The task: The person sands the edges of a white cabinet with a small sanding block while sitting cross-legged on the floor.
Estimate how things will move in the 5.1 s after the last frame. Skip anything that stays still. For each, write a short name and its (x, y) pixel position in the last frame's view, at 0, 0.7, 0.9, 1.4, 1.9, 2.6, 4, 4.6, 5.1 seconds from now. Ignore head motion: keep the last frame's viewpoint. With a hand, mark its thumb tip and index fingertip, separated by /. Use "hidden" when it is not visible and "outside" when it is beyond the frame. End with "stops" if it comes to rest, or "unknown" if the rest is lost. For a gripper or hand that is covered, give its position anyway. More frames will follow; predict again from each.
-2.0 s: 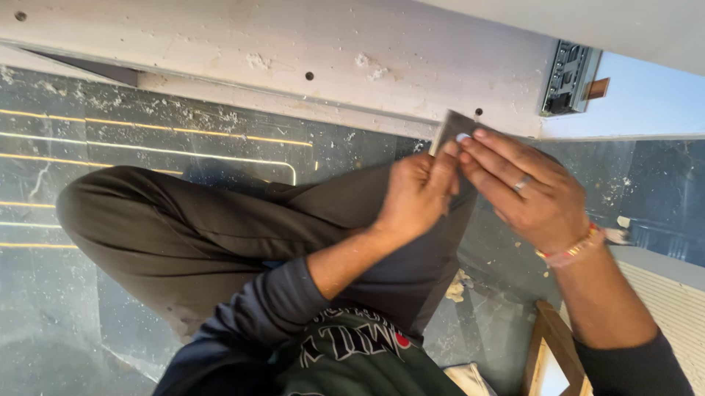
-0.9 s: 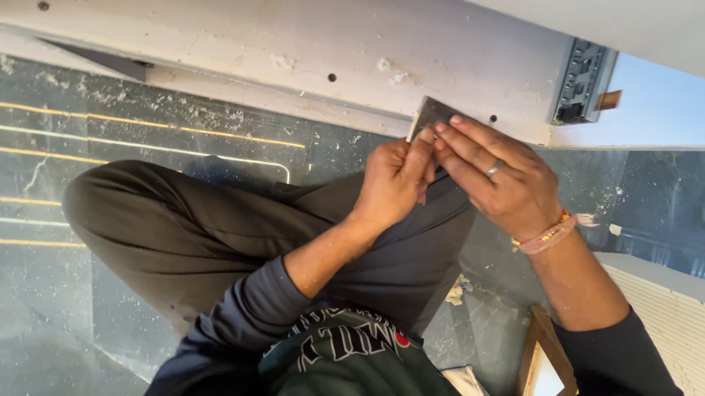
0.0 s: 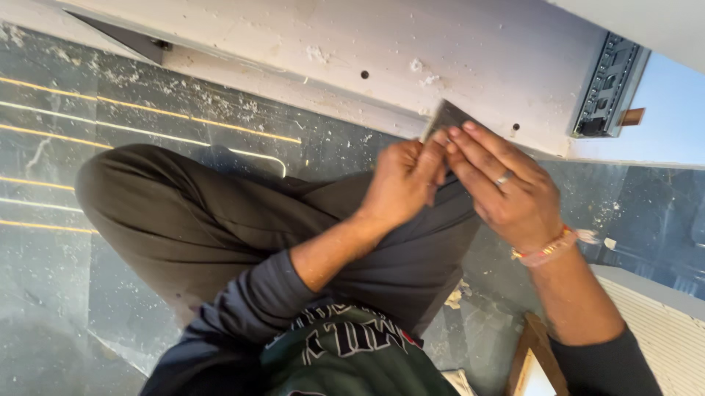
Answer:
small flat dark grey sanding block: (449, 122) (433, 116) (449, 124) (459, 129) (435, 117) (436, 123) (398, 105) stops
left hand: (442, 141)/(440, 182) (423, 137)/(428, 173) (447, 135)/(445, 177) (448, 143)/(439, 185) (429, 135)/(431, 175) (427, 136)/(420, 179) (398, 128)/(402, 172) (394, 122)/(400, 163) (393, 123)/(398, 167)
right hand: (469, 161)/(454, 147) (457, 157)/(438, 143) (464, 157)/(448, 141) (465, 152)/(456, 148) (456, 154)/(440, 145) (443, 147)/(432, 138) (420, 147)/(407, 137) (416, 137)/(396, 125) (415, 132)/(396, 121)

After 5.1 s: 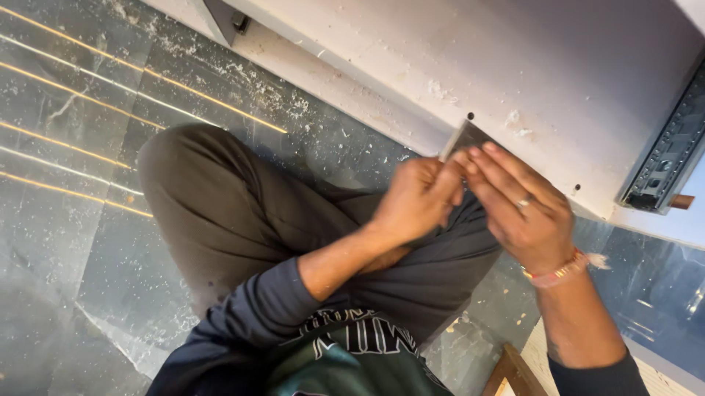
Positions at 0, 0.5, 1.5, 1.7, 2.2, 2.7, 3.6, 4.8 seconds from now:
small flat dark grey sanding block: (467, 142) (457, 139) (431, 108) (447, 123) (442, 114) (410, 87) (475, 193) (488, 249)
left hand: (458, 158)/(451, 200) (451, 151)/(444, 194) (420, 128)/(420, 172) (441, 137)/(436, 179) (432, 126)/(426, 169) (400, 103)/(403, 144) (340, 94)/(384, 45) unknown
right hand: (481, 172)/(467, 159) (470, 168)/(456, 157) (461, 156)/(440, 139) (463, 158)/(447, 145) (453, 148)/(436, 136) (430, 132)/(409, 114) (479, 210)/(477, 193) (464, 262)/(473, 242)

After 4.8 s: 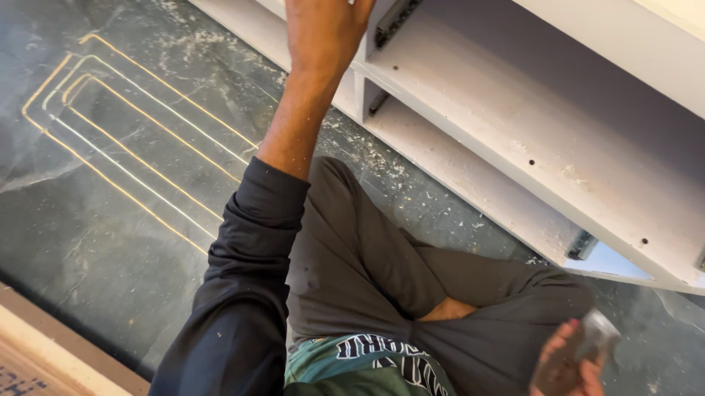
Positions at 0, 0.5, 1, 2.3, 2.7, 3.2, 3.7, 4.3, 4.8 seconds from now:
small flat dark grey sanding block: (588, 341) (539, 319) (504, 304) (500, 301) (464, 185) (453, 58) (447, 60) (450, 60) (455, 61)
right hand: (554, 349)/(568, 329) (505, 318)/(525, 316) (486, 309)/(510, 309) (496, 299)/(519, 294) (439, 189)/(491, 164) (396, 92)/(449, 63) (390, 101)/(435, 74) (386, 97)/(438, 72) (379, 98)/(443, 74)

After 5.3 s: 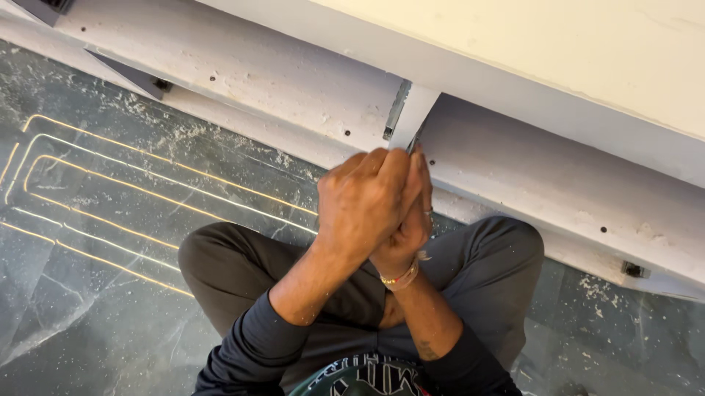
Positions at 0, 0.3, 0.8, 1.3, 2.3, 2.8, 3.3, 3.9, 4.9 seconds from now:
small flat dark grey sanding block: (413, 145) (412, 143) (419, 136) (412, 143) (414, 143) (422, 135) (416, 136) (420, 129) (421, 129)
left hand: (418, 149)/(396, 173) (413, 153)/(391, 176) (421, 151)/(394, 176) (418, 146)/(395, 170) (422, 143)/(398, 168) (424, 146)/(396, 172) (425, 137)/(399, 164) (421, 133)/(396, 153) (425, 139)/(398, 167)
right hand: (360, 189)/(407, 151) (368, 195)/(411, 158) (367, 190)/(414, 152) (364, 191)/(407, 154) (364, 186)/(416, 148) (363, 189)/(413, 150) (367, 186)/(408, 151) (368, 171)/(422, 137) (367, 180)/(412, 146)

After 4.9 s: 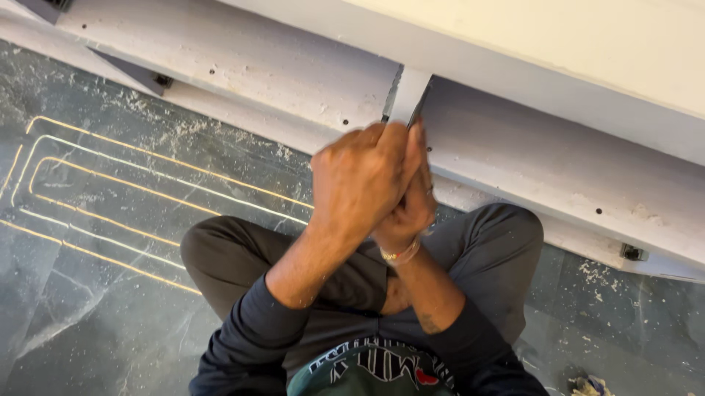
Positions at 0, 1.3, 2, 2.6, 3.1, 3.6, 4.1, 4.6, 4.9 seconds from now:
small flat dark grey sanding block: (413, 121) (420, 114) (419, 111) (419, 114) (427, 108) (427, 109) (433, 84) (432, 89) (434, 93)
left hand: (416, 130)/(391, 159) (421, 125)/(394, 154) (419, 126)/(393, 155) (421, 126)/(394, 155) (432, 106)/(404, 138) (428, 123)/(397, 154) (431, 103)/(398, 138) (433, 104)/(402, 136) (436, 109)/(402, 144)
right hand: (362, 173)/(405, 139) (374, 169)/(418, 133) (360, 169)/(415, 129) (366, 169)/(423, 132) (366, 160)/(416, 126) (368, 158)/(426, 121) (373, 155)/(409, 125) (377, 159)/(417, 128) (379, 154)/(430, 118)

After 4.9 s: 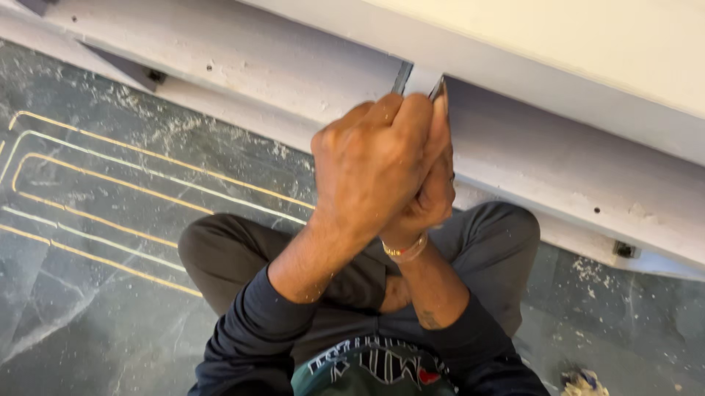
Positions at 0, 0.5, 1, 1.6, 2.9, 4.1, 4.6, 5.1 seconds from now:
small flat dark grey sanding block: (438, 89) (421, 111) (432, 100) (431, 97) (442, 83) (443, 81) (439, 88) (421, 114)
left hand: (440, 105)/(405, 141) (426, 119)/(399, 148) (427, 122)/(399, 154) (429, 124)/(397, 155) (450, 90)/(412, 125) (448, 97)/(412, 126) (441, 104)/(404, 135) (419, 133)/(393, 159)
right hand: (382, 150)/(433, 114) (374, 161)/(422, 126) (375, 161)/(422, 126) (371, 164)/(417, 128) (380, 148)/(423, 122) (385, 143)/(432, 111) (379, 150)/(430, 112) (376, 168)/(416, 133)

